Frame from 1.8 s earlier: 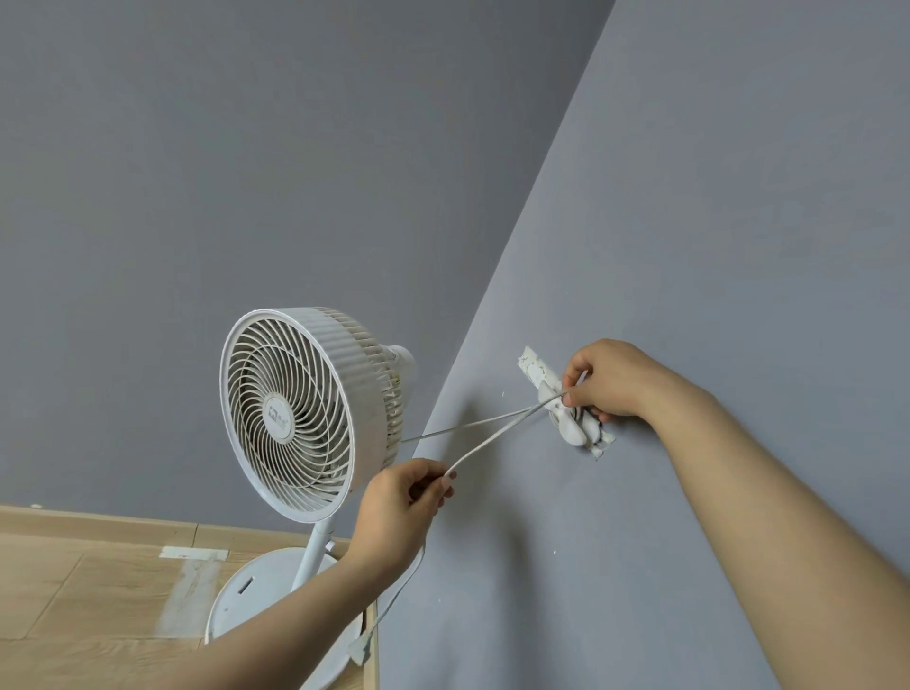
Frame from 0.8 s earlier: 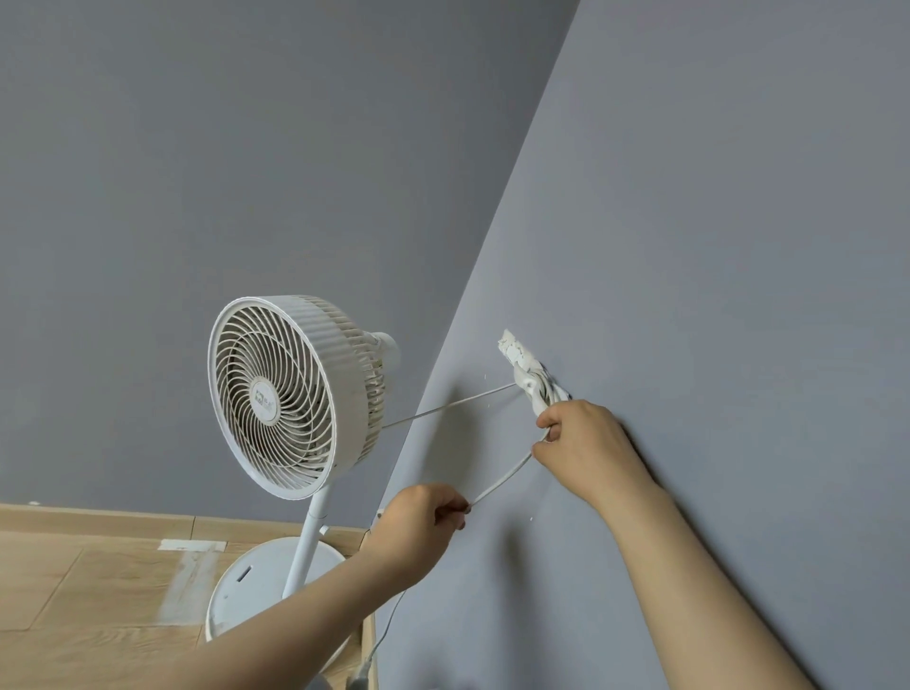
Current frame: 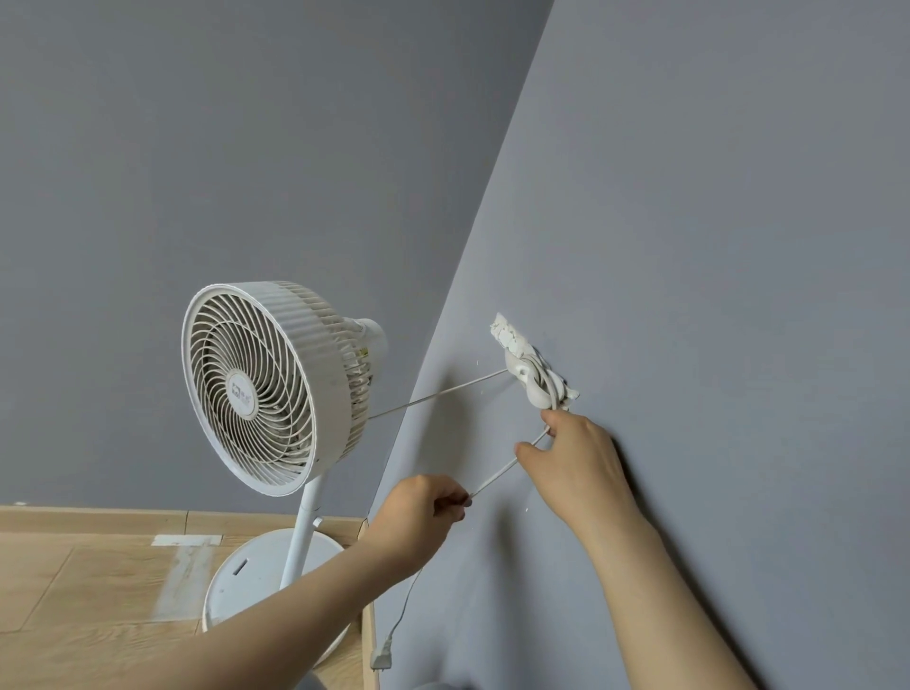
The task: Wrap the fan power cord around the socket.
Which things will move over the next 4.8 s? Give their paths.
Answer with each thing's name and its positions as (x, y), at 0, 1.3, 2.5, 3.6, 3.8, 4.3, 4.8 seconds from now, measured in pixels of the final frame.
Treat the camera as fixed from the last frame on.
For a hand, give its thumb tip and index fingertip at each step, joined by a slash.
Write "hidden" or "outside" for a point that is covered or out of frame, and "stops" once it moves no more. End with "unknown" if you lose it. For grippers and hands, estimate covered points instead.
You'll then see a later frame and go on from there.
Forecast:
white fan power cord with plug: (498, 475) (495, 470) (464, 439) (425, 443) (422, 429) (433, 411) (442, 389)
left hand: (454, 502)/(467, 499) (468, 496)/(470, 498) (427, 485)/(436, 489) (385, 475)/(384, 481) (390, 475)/(396, 478) (408, 455)/(413, 468) (412, 442)/(420, 454)
right hand: (525, 440)/(544, 426) (509, 430)/(539, 402) (493, 401)/(497, 385) (461, 421)/(447, 427) (455, 404)/(453, 408) (471, 371)/(469, 379) (483, 357)/(478, 355)

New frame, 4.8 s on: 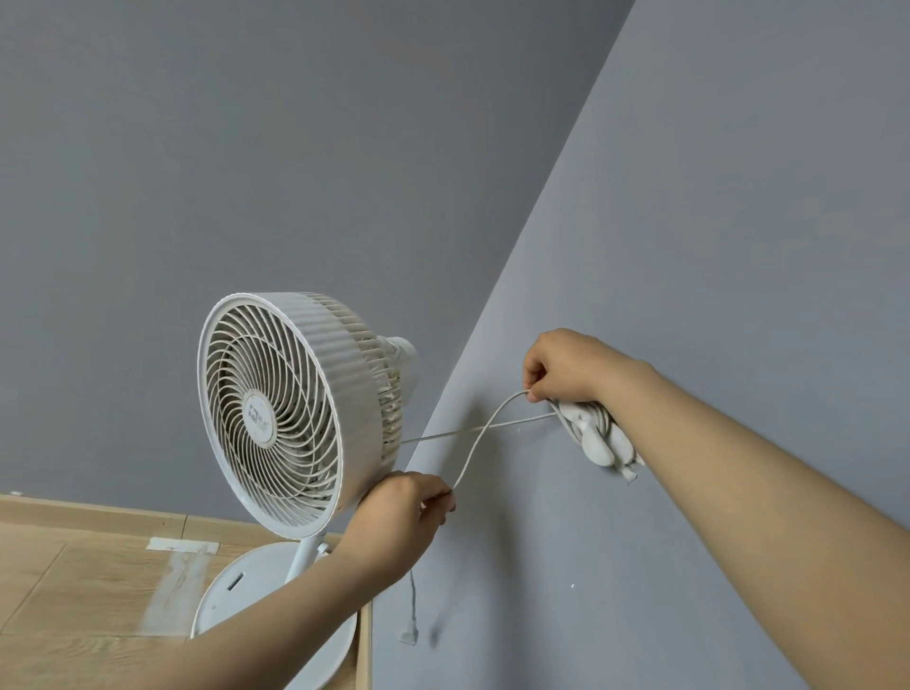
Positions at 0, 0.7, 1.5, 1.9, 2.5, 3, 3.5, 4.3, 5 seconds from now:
white fan power cord with plug: (483, 430) (497, 414) (545, 476) (557, 518) (550, 548) (523, 546) (514, 524) (480, 508) (462, 485)
left hand: (446, 490)/(453, 505) (450, 486)/(466, 498) (465, 512)/(475, 531) (471, 539)/(482, 561) (477, 573)/(488, 592) (460, 580)/(472, 597) (458, 569)/(471, 580) (433, 539)/(432, 549) (421, 529)/(428, 539)
right hand: (532, 397)/(527, 393) (576, 363)/(569, 373) (630, 438)/(624, 435) (640, 465)/(635, 487) (630, 493)/(623, 486) (579, 502)/(594, 526) (558, 491)/(567, 510) (521, 476)/(507, 451) (507, 459)/(496, 466)

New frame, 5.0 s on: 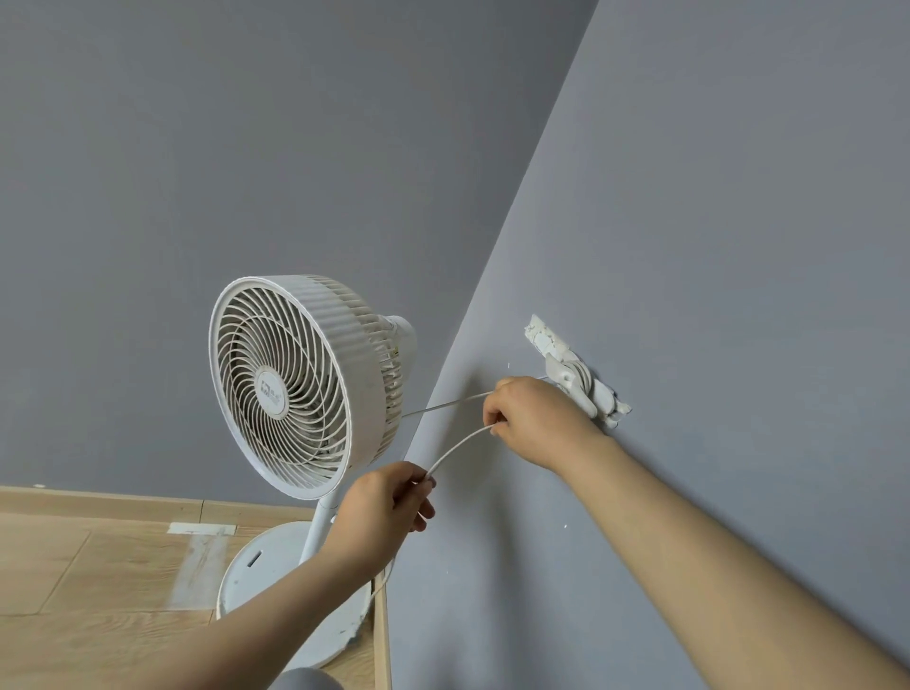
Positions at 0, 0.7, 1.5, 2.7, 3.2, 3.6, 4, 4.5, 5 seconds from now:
white fan power cord with plug: (461, 442) (467, 400) (488, 384) (513, 368) (546, 419) (557, 443) (551, 463) (530, 481) (518, 468)
left hand: (425, 483)/(432, 491) (432, 472)/(438, 482) (455, 446)/(463, 454) (471, 432)/(476, 442) (493, 458)/(497, 472) (487, 484)/(499, 486) (482, 496)/(496, 494) (470, 506)/(481, 505) (465, 509)/(474, 517)
right hand: (500, 417)/(491, 424) (515, 364)/(511, 371) (549, 347)/(526, 359) (584, 351)/(580, 350) (619, 380)/(598, 380) (629, 393)/(602, 408) (620, 420)/(603, 415) (589, 443)/(586, 429) (561, 445)/(567, 461)

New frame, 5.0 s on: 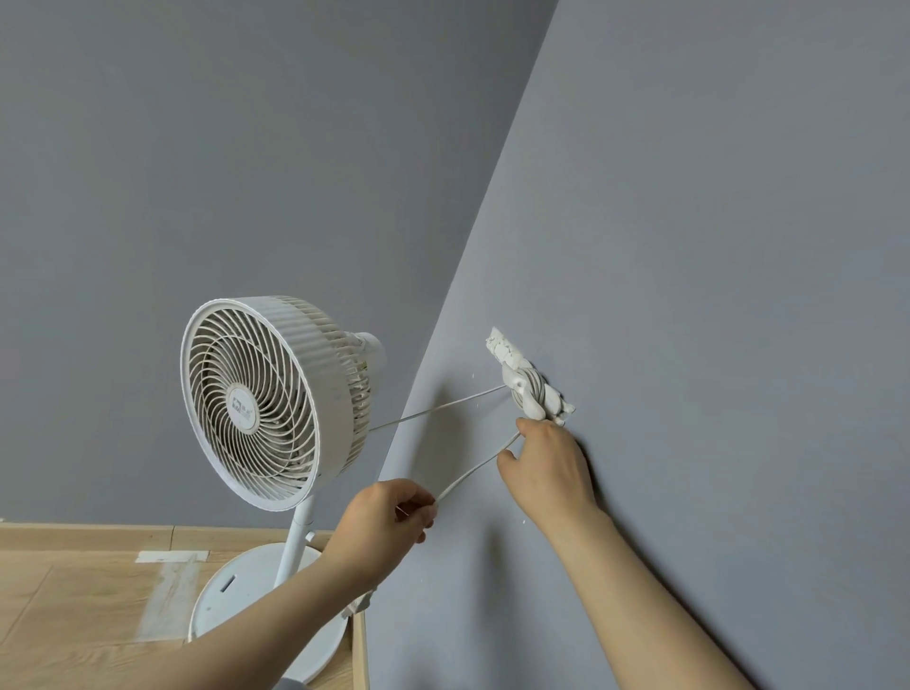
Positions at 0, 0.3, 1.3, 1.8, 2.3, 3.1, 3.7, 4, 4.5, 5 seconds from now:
white fan power cord with plug: (476, 468) (472, 456) (435, 459) (431, 429) (444, 397) (473, 366) (489, 381) (505, 404) (522, 425) (524, 423)
left hand: (429, 509)/(436, 515) (426, 515)/(432, 521) (404, 490)/(404, 497) (403, 479)/(406, 484) (412, 457)/(416, 460) (437, 421)/(443, 423) (432, 430)/(445, 428) (455, 436)/(467, 435) (480, 455)/(488, 452) (487, 479)/(493, 473)
right hand: (515, 444)/(519, 459) (505, 446)/(512, 440) (473, 439)/(457, 447) (465, 400)/(463, 407) (482, 374)/(476, 379) (521, 343)/(511, 346) (534, 362)/(525, 359) (551, 376)/(535, 378) (562, 401)/(542, 404) (545, 390)/(558, 409)

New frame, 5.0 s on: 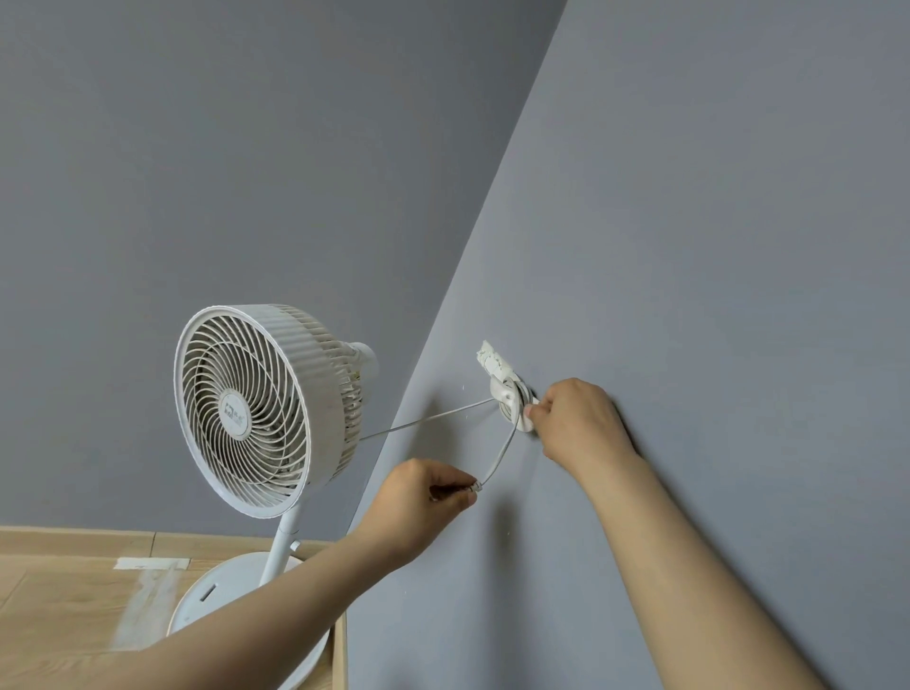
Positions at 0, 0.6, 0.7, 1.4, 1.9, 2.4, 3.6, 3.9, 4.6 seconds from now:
white fan power cord with plug: (510, 435) (516, 441) (517, 446) (526, 418) (529, 413) (529, 414) (490, 414) (494, 415) (491, 400)
left hand: (473, 489)/(478, 483) (483, 492)/(488, 481) (487, 493)/(493, 481) (484, 495)/(482, 480) (486, 491)/(488, 480) (477, 491)/(479, 479) (458, 417)/(456, 400) (460, 403)/(468, 385) (473, 378)/(479, 367)
right hand: (531, 404)/(544, 422) (533, 408)/(543, 424) (519, 420)/(535, 434) (531, 462)/(536, 453) (540, 448)/(533, 445) (539, 447)/(532, 457) (506, 407)/(498, 373) (521, 377)/(515, 368) (506, 382)/(496, 363)

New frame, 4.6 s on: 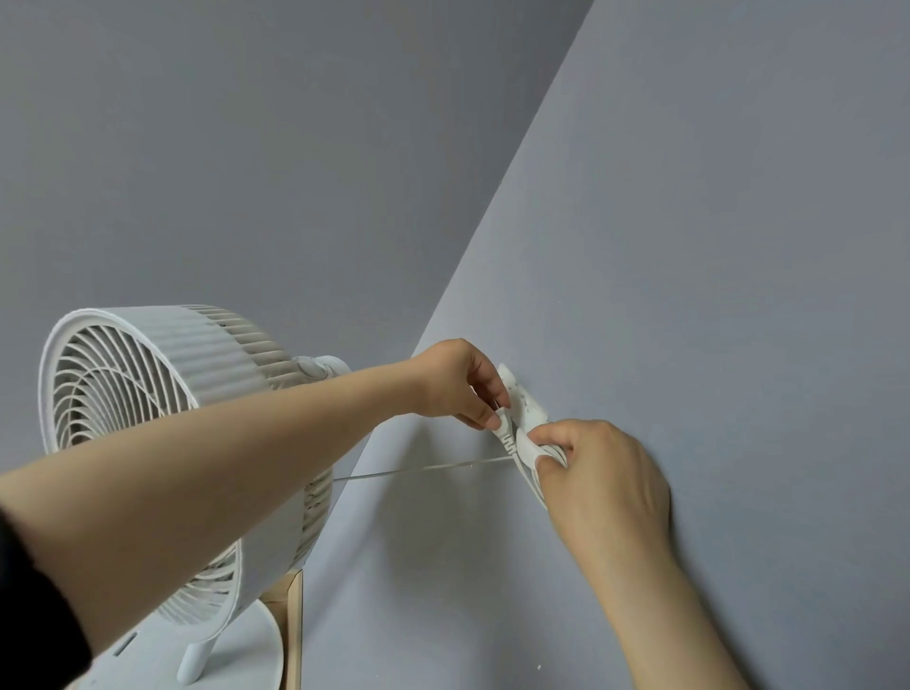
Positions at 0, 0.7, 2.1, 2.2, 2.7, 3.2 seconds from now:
white fan power cord with plug: (520, 464) (537, 465) (549, 477) (559, 480) (565, 485) (599, 521)
left hand: (492, 425)/(499, 407) (524, 408)/(541, 386) (527, 394)/(527, 389) (519, 394)/(520, 390) (484, 447)/(488, 431) (450, 531)/(464, 508)
right hand: (550, 446)/(532, 412) (553, 455)/(548, 430) (574, 478)/(574, 452) (575, 479)/(575, 453) (592, 522)/(588, 493) (608, 576)/(603, 541)

